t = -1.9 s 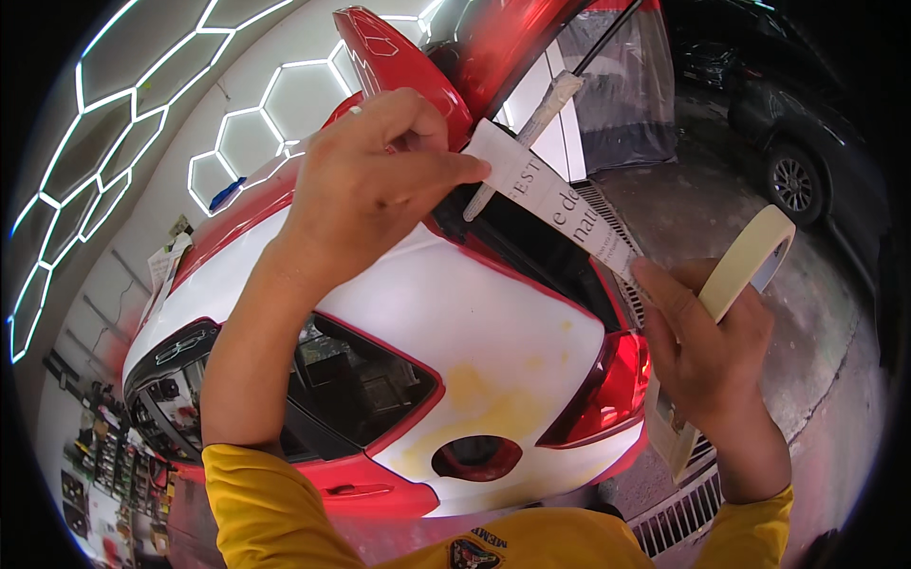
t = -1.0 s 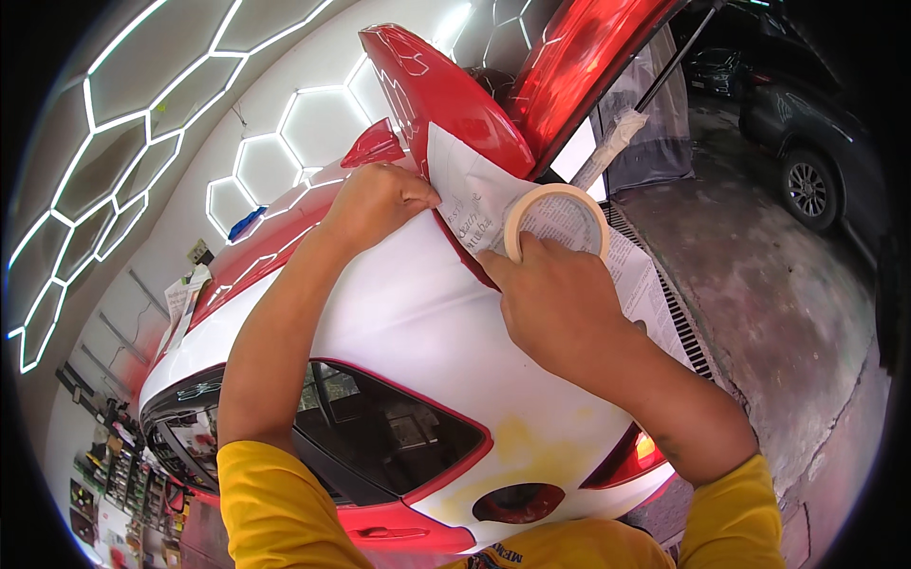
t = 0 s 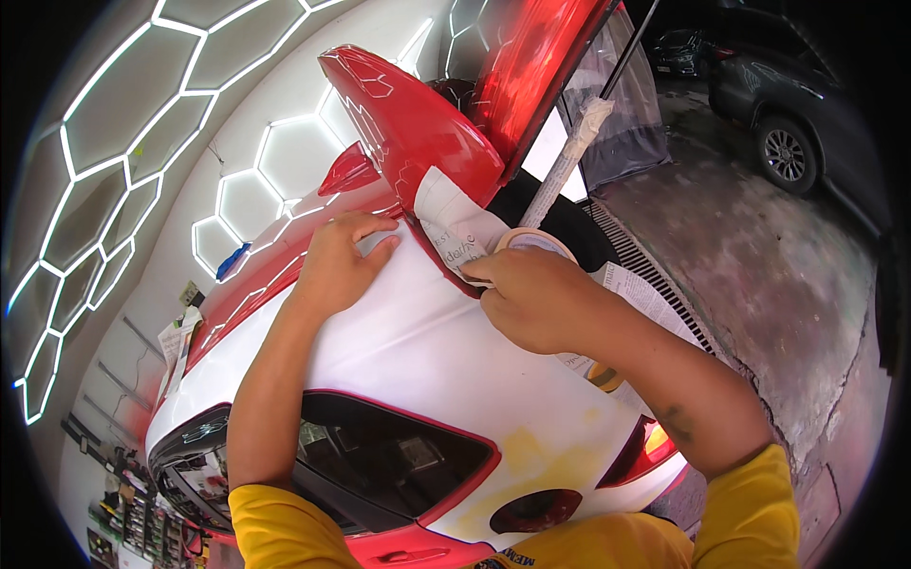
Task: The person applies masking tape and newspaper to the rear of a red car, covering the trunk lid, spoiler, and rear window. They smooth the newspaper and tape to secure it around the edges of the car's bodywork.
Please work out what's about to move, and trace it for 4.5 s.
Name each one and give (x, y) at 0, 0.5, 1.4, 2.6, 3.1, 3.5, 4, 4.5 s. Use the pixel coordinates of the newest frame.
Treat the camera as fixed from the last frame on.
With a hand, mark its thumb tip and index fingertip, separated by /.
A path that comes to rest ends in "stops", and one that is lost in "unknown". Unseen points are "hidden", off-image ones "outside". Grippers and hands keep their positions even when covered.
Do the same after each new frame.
newspaper sheet: (548, 270) (579, 278) (581, 286) (574, 283) (585, 288) (582, 292) stops
roll of masking tape: (535, 259) (537, 253) (519, 233) (520, 233) (529, 240) (519, 245) (525, 239) (525, 241)
left hand: (392, 243)/(392, 227) (395, 230)/(404, 220) (389, 221)/(406, 216) (383, 239)/(411, 222) (386, 238)/(413, 222) (383, 244)/(407, 228) (401, 261)/(419, 250) (405, 263)/(419, 254)
right hand: (500, 299)/(480, 287) (492, 294)/(482, 276) (474, 281)/(465, 261) (473, 275)/(467, 262) (490, 284)/(470, 265) (481, 293)/(457, 269) (485, 286)/(467, 269) (487, 294)/(469, 278)

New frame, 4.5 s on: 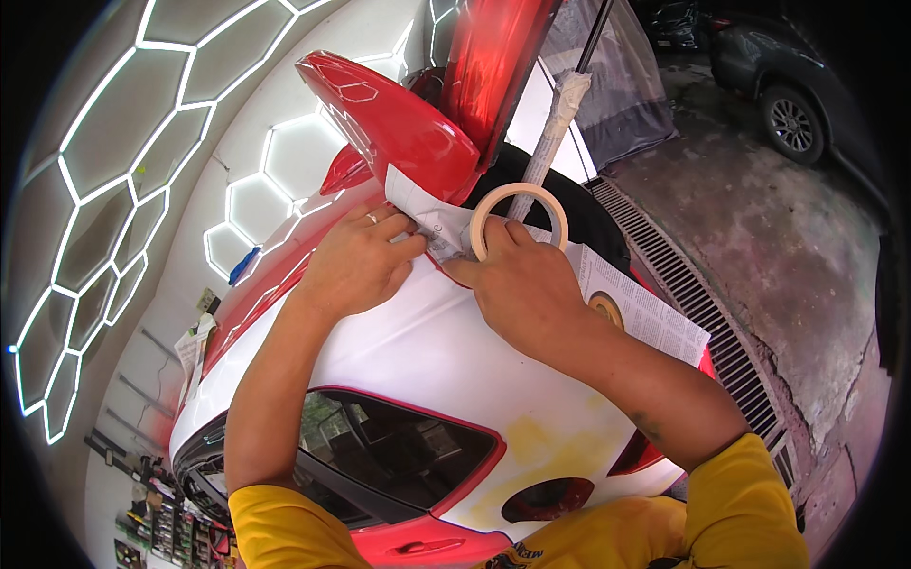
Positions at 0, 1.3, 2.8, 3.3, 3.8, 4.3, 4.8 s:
newspaper sheet: (584, 282) (524, 256) (505, 284) (519, 282) (566, 284) (571, 293) (569, 283)
roll of masking tape: (520, 226) (573, 223) (534, 250) (561, 262) (654, 271) (653, 294) (662, 281)
left hand: (400, 258)/(414, 247) (432, 290)/(441, 273) (431, 325)/(456, 294) (446, 330)/(461, 302) (470, 333)/(486, 303) (463, 332)/(482, 299) (464, 338)/(487, 301)
right hand: (484, 283)/(465, 268) (550, 290)/(533, 274) (524, 313)/(503, 307) (565, 331)/(551, 318) (650, 336)/(640, 309) (651, 351)/(644, 333) (658, 330)/(642, 316)

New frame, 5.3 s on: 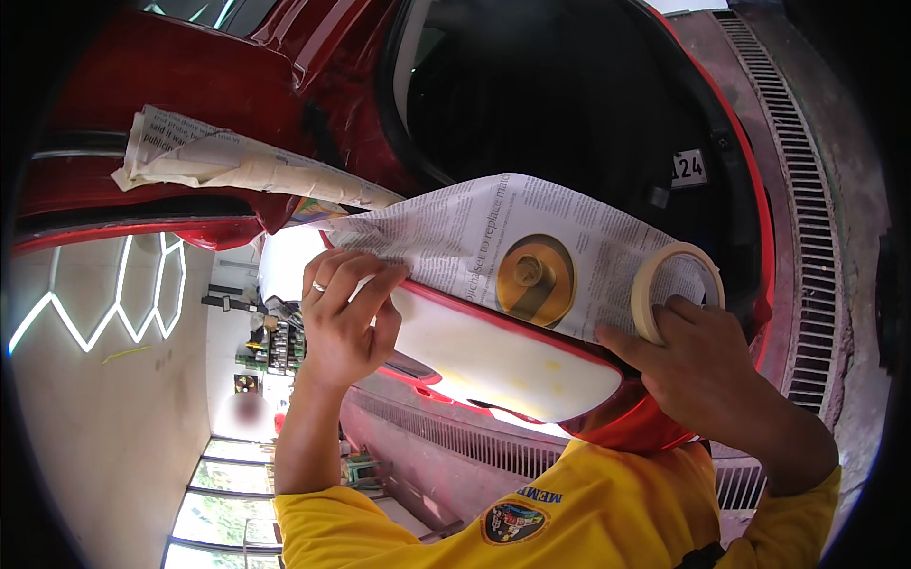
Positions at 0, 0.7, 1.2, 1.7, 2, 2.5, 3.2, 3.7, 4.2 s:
newspaper sheet: (520, 249) (515, 258) (528, 265) (538, 268) (543, 271) stops
roll of masking tape: (678, 293) (669, 304) (667, 305) (662, 303) (667, 301) (674, 308) (654, 307) (675, 307) (721, 304)
left hand: (380, 300)/(397, 270) (389, 306)/(405, 275) (406, 318)/(428, 289) (443, 337)/(468, 306) (455, 340)/(481, 311) (564, 379)/(587, 355) (573, 376)/(586, 356) (588, 379)/(602, 359) (605, 395)/(621, 376)
right hand: (639, 369)/(612, 330) (632, 382)/(605, 348) (631, 391)/(603, 351) (636, 382)/(613, 361) (636, 381)/(626, 368) (652, 383)/(639, 367) (656, 388)/(631, 384) (654, 388)/(636, 364) (698, 378)/(692, 370)

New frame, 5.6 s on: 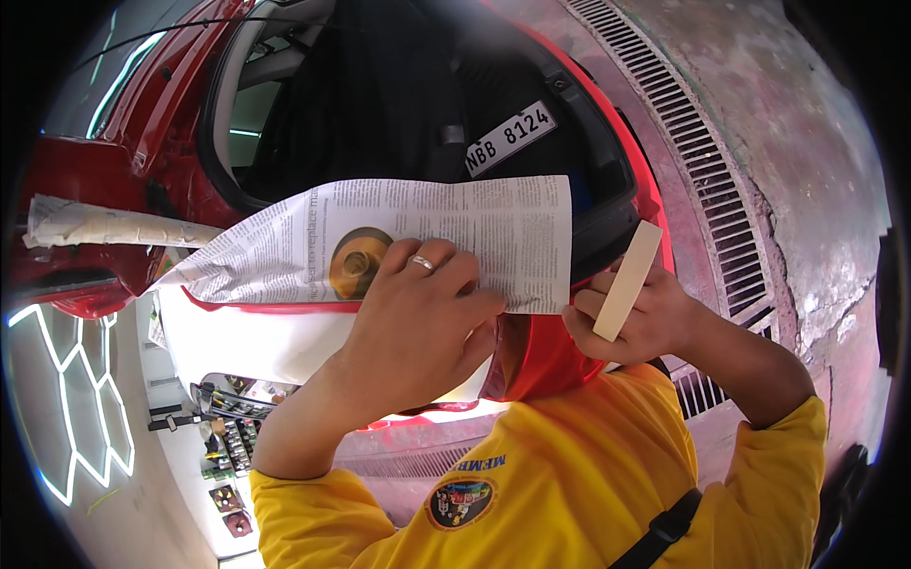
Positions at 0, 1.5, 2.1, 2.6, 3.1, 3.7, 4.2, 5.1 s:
newspaper sheet: (391, 239) (312, 226) (301, 240) (337, 212) (353, 224) (367, 223) (363, 214) (353, 224)
roll of masking tape: (628, 280) (280, 136) (315, 99) hidden hidden (193, 126) (197, 116) (217, 116)
left hand: (483, 320)/(489, 309) (194, 261)/(186, 254) (261, 249)/(192, 218) (285, 230)/(246, 193) (222, 274)/(177, 251) (218, 244)/(182, 220) (229, 223)/(187, 197) (203, 255)/(189, 258)
right hand: (583, 320)/(572, 317) (273, 220)/(252, 203) (281, 141)/(275, 128) (197, 169)/(205, 144) (198, 166)/(210, 150) (211, 201)/(200, 197) (209, 198)/(207, 188) (195, 139)/(211, 150)

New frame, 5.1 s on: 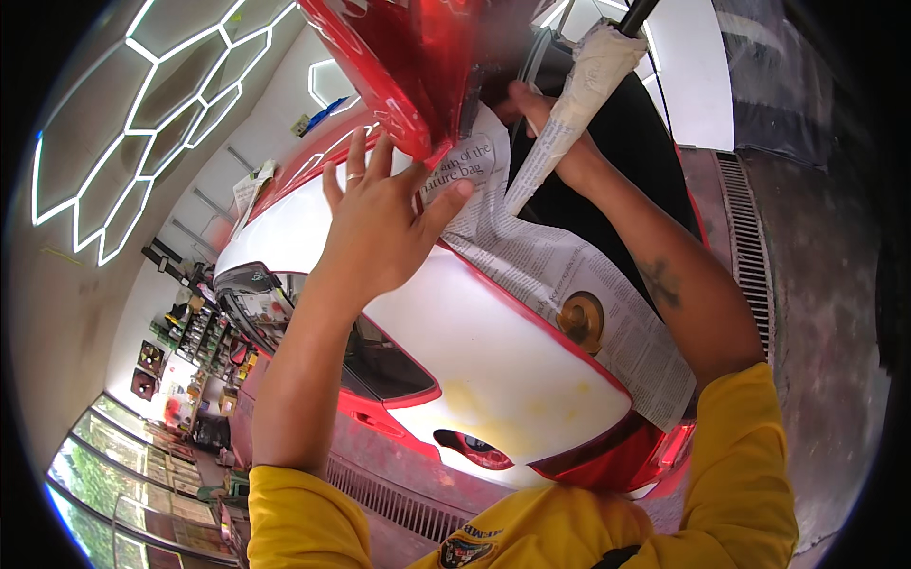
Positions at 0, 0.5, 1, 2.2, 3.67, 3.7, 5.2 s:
newspaper sheet: (555, 273) (565, 278) (569, 282) (587, 295) (555, 288) stops
roll of masking tape: (530, 102) (553, 94) (634, 183) (723, 367) (691, 422) (693, 421) (688, 218)
left hand: (463, 192)/(418, 175) (497, 229)/(489, 201) (484, 238)/(474, 174) (581, 344)/(580, 314) (660, 455)/(665, 435) (663, 456)/(666, 436) (579, 300)/(567, 294)
right hand: (504, 99)/(493, 117) (486, 126)/(508, 105) (576, 226)/(594, 181) (694, 356)/(698, 349) (656, 450)/(701, 396) (657, 450)/(702, 398) (609, 245)/(615, 243)

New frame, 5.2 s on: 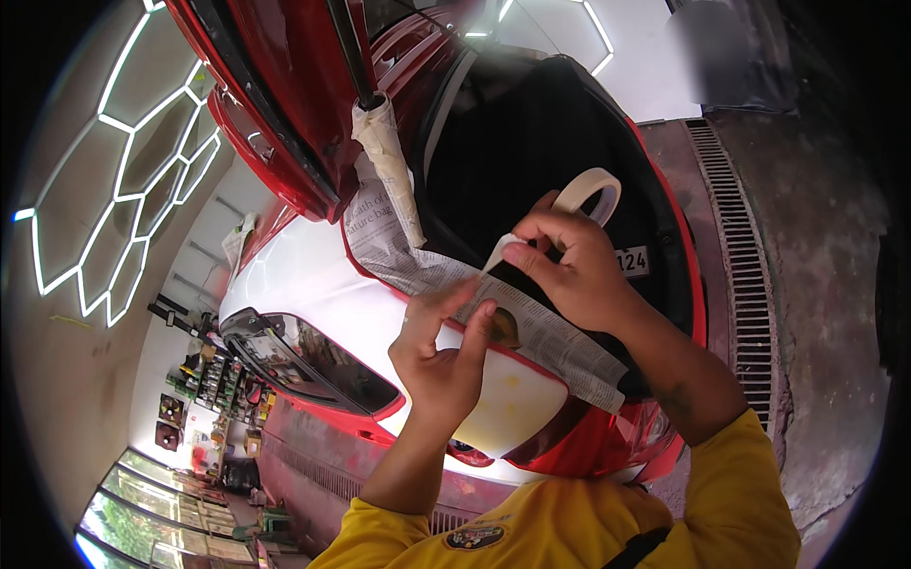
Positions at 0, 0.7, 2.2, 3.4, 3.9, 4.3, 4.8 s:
roll of masking tape: (587, 203) (546, 209) (466, 141) hidden hidden hidden hidden
left hand: (481, 303)/(467, 301) (471, 304)/(472, 273) (408, 246)/(411, 196) (367, 415)/(361, 408) (344, 409)/(337, 402) (335, 410)/(326, 400) (315, 415)/(279, 410)
right hand: (506, 248)/(517, 245) (479, 262)/(492, 251) (399, 183)/(413, 171) unknown

